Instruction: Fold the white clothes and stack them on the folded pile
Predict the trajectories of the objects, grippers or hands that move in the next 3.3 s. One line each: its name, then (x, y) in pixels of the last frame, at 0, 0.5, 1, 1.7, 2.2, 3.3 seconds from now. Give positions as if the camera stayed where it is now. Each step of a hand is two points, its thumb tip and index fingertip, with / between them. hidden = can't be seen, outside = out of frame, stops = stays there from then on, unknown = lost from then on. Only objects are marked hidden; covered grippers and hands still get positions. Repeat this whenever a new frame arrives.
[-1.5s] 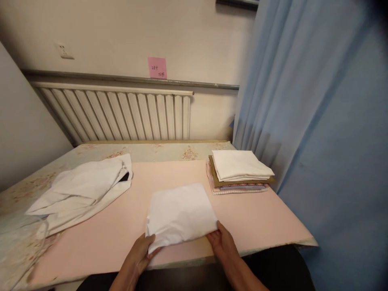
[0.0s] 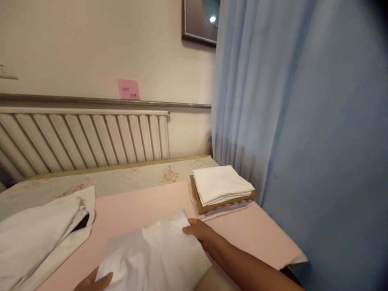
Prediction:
folded white garment: (155, 259) (197, 187) (220, 172) (220, 183) stops
right hand: (181, 231)/(180, 227) (218, 169)/(215, 166) (236, 160)/(234, 157) (236, 174)/(236, 174) unknown

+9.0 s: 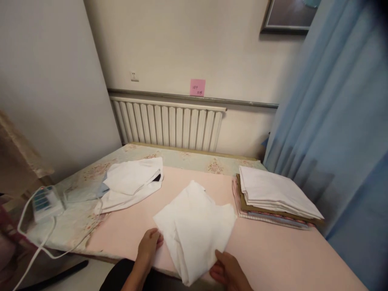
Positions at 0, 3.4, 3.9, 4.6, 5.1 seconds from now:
long white garment: (194, 230) (200, 225) (202, 230) (200, 229) (200, 225)
left hand: (160, 232)/(159, 230) (182, 204)/(183, 201) (182, 205)/(184, 201) (182, 204)/(183, 201) (181, 206)/(177, 198)
right hand: (214, 249)/(214, 253) (205, 220)/(204, 212) unknown

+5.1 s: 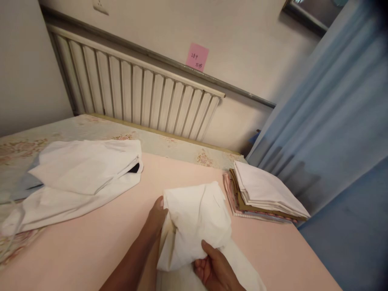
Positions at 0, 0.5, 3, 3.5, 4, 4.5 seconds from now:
long white garment: (197, 234) (197, 237) (187, 236) (187, 234) (178, 236) (176, 231)
left hand: (169, 208)/(163, 196) (170, 207)/(168, 198) (118, 263)/(116, 249) (143, 205)/(138, 206) (126, 216)/(118, 203) (149, 224)/(146, 210)
right hand: (200, 239)/(201, 244) (209, 251)/(210, 259) (248, 241)/(244, 235) (250, 247)/(250, 248) (250, 247)/(247, 245) (229, 219)/(228, 218)

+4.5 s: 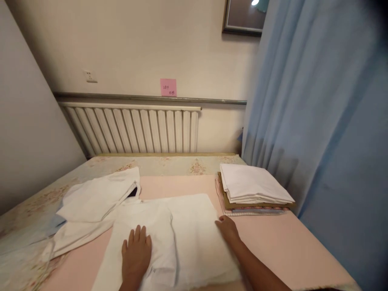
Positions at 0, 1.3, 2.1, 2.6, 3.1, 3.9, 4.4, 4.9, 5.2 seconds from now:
long white garment: (170, 241) (170, 246) (169, 244) (176, 241) (180, 243) (182, 244) (170, 241) (162, 248) (161, 245)
left hand: (146, 238)/(143, 227) (146, 239)/(143, 228) (148, 238)/(145, 227) (155, 235)/(152, 225) (162, 236)/(159, 227) (179, 259)/(183, 242) unknown
right hand: (218, 221)/(219, 221) (212, 215)/(213, 219) (231, 242)/(230, 246) (237, 242)/(236, 245) (239, 241)/(238, 244) (239, 243)/(238, 246) stops

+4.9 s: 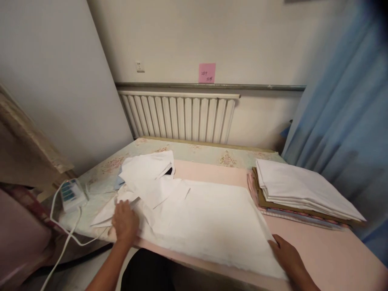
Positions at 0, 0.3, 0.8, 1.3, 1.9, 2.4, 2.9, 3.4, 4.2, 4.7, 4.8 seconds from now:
long white garment: (194, 220) (192, 218) (191, 216) (191, 216) (213, 221) (206, 219) (206, 217) (204, 219) stops
left hand: (131, 210)/(127, 203) (168, 224)/(169, 216) (174, 228)/(175, 217) (204, 227)/(203, 214) (225, 237)/(225, 224) (175, 225)/(172, 213) (160, 214)/(155, 205) (121, 213)/(120, 205) (161, 216)/(157, 206) (154, 215)/(152, 209) (144, 216)/(144, 211)
right hand: (271, 239)/(268, 242) (270, 238)/(268, 242) (253, 213)/(251, 212) (255, 194)/(249, 189) (298, 211)/(292, 207) (232, 234)/(230, 223) (227, 237)/(225, 225) stops

